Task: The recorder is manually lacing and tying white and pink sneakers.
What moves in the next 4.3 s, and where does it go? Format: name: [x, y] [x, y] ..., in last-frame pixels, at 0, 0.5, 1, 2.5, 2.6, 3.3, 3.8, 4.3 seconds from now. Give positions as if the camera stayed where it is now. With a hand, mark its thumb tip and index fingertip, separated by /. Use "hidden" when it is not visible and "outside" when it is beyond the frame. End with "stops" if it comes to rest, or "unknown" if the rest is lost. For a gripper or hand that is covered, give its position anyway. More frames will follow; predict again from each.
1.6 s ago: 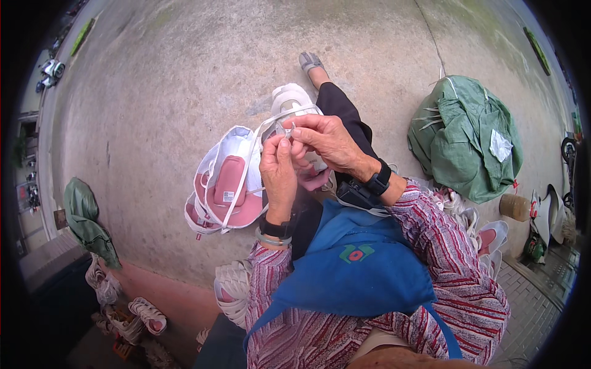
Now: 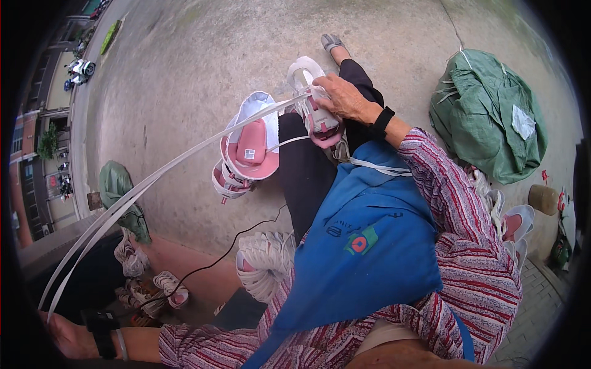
white shoelace: hidden [182, 169] [190, 167] [229, 99] [259, 100] [298, 105] stops
right hand: [318, 103]/[315, 85] [306, 98]/[303, 95] [305, 99]/[300, 98] unknown

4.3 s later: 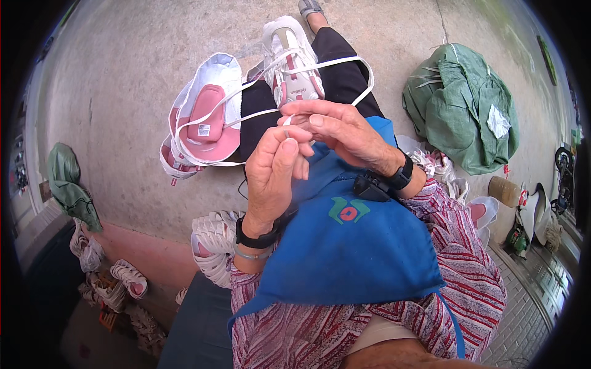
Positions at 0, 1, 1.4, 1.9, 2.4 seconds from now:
left hand: [288, 140]/[307, 135] [71, 287]/[63, 276] [238, 81]/[239, 71] [270, 74]/[263, 85] [273, 72]/[269, 84]

